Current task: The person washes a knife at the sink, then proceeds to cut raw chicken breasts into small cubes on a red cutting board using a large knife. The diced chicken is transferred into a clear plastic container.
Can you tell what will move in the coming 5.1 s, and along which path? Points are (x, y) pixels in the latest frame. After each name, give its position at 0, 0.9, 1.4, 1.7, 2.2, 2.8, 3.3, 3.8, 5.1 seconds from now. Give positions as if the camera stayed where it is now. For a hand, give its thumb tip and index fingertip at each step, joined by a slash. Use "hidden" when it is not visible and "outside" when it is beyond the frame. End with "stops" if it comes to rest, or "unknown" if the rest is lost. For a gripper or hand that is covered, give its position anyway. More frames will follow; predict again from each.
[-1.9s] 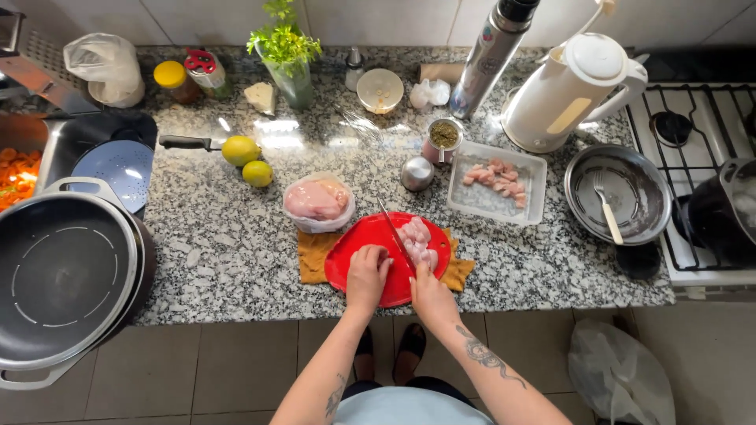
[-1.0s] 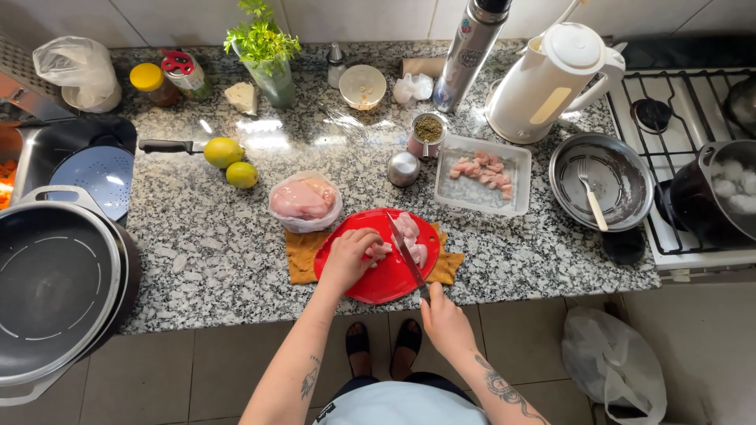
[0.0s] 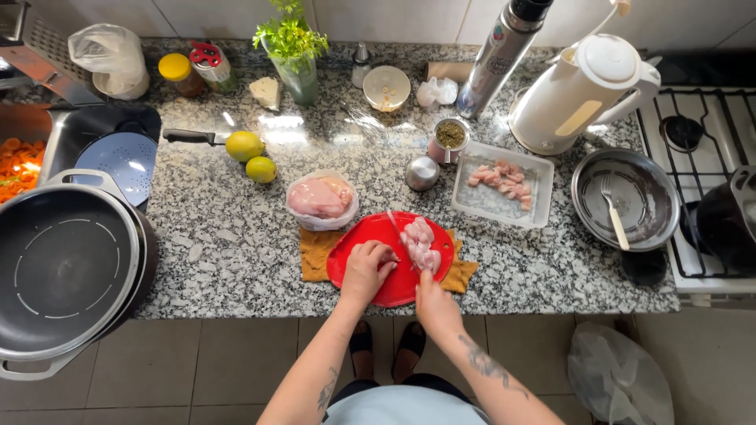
large kitchen knife: (405, 247) (402, 245) (403, 273) (390, 249) (427, 254) (432, 262) (414, 277) (429, 249) (411, 255)
left hand: (390, 264)/(389, 250) (388, 259)/(387, 251) (390, 262)/(386, 257) (382, 261)/(380, 255) (409, 262)/(409, 252) (403, 261)/(399, 254) (396, 261)/(395, 256) (402, 270)/(407, 253) (395, 268)/(393, 259)
right hand: (416, 290)/(423, 277) (418, 290)/(426, 276) (413, 317)/(423, 304) (400, 293)/(407, 282) (432, 298)/(441, 288) (438, 306)/(449, 300) (424, 318)/(434, 315) (432, 293)/(444, 279) (422, 304)/(429, 289)

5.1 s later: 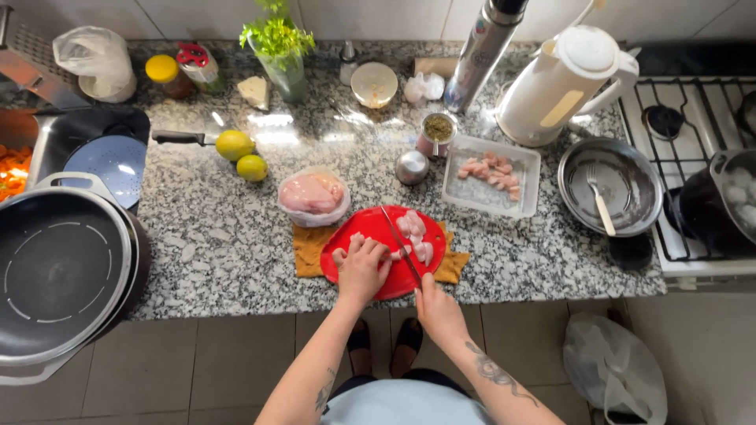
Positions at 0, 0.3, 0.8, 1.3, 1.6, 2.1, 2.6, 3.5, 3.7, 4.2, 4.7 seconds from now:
large kitchen knife: (404, 251) (395, 261) (423, 248) (435, 261) (415, 265) (404, 240) (394, 244) (451, 258) (437, 266) (401, 242) (405, 266)
bunch of raw chicken pieces: (408, 240) (408, 242) (404, 244) (412, 242) (409, 245) (405, 242) (405, 243) (396, 247) (387, 246) (383, 244) (378, 245)
left hand: (388, 264)/(386, 256) (386, 264)/(385, 257) (403, 266)/(404, 257) (399, 245)/(396, 243) (396, 247)/(394, 247) (390, 255)/(390, 247) (389, 250)/(386, 248) (409, 259)/(421, 250) (407, 257)/(410, 240) (401, 262)/(400, 255) (392, 265)/(392, 258)
right hand: (415, 299)/(423, 285) (407, 298)/(412, 285) (429, 293)/(439, 285) (442, 306)/(451, 302) (426, 308)/(436, 303) (413, 281)/(423, 266) (405, 282)/(411, 274) (455, 302)/(463, 298) (445, 311)/(454, 307) (416, 285)/(421, 272) (423, 307)/(425, 298)

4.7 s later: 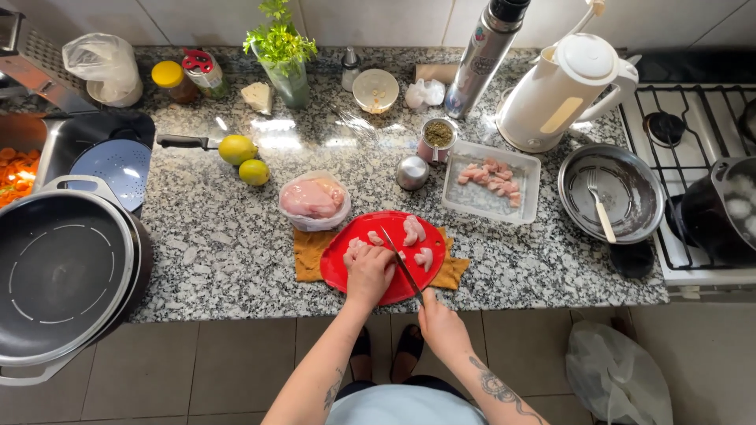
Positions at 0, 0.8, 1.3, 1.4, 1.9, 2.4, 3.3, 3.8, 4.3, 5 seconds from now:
large kitchen knife: (404, 267) (454, 251) (436, 261) (426, 263) (400, 235) (401, 264) (439, 253) (436, 262) (407, 240) (400, 243)
left hand: (392, 266)/(391, 259) (391, 255)/(393, 250) (405, 258)/(409, 248) (406, 257)/(404, 252) (401, 260)/(402, 252) (388, 257)/(387, 252) (387, 243)/(386, 238) (403, 256)/(403, 253) (402, 259)/(402, 253) (397, 263)/(398, 261)
right hand: (421, 308)/(424, 299) (459, 297)/(467, 291) (447, 305)/(456, 295) (439, 307)/(448, 297) (414, 276)/(419, 271) (415, 299)/(419, 291) (446, 294)/(455, 290) (446, 306)/(455, 298) (416, 279)/(422, 269) (407, 285)/(416, 277)

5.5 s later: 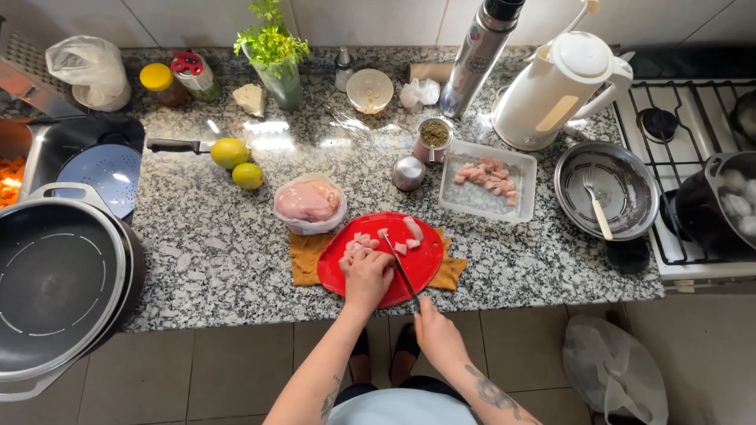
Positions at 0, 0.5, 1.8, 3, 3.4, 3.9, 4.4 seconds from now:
large kitchen knife: (403, 273) (417, 265) (415, 250) (401, 252) (419, 262) (452, 276) (521, 253)
red cutting board: (380, 260) (380, 260) (380, 260) (380, 260) (384, 258) (382, 265) (491, 218)
bunch of raw chicken pieces: (366, 247) (388, 242) (369, 245) (368, 244) (370, 254) (375, 258) (485, 212)
left hand: (388, 265)/(390, 265) (393, 251)/(387, 229) (408, 248)/(406, 247) (394, 259)/(394, 256) (337, 251)/(331, 241) (329, 259)/(327, 265) (439, 232)/(440, 226)
right hand: (415, 316)/(424, 314) (431, 312)/(439, 304) (426, 290)/(431, 282) (410, 290)/(416, 286) (433, 308)/(442, 307) (463, 319)/(469, 320) (557, 277)/(549, 260)

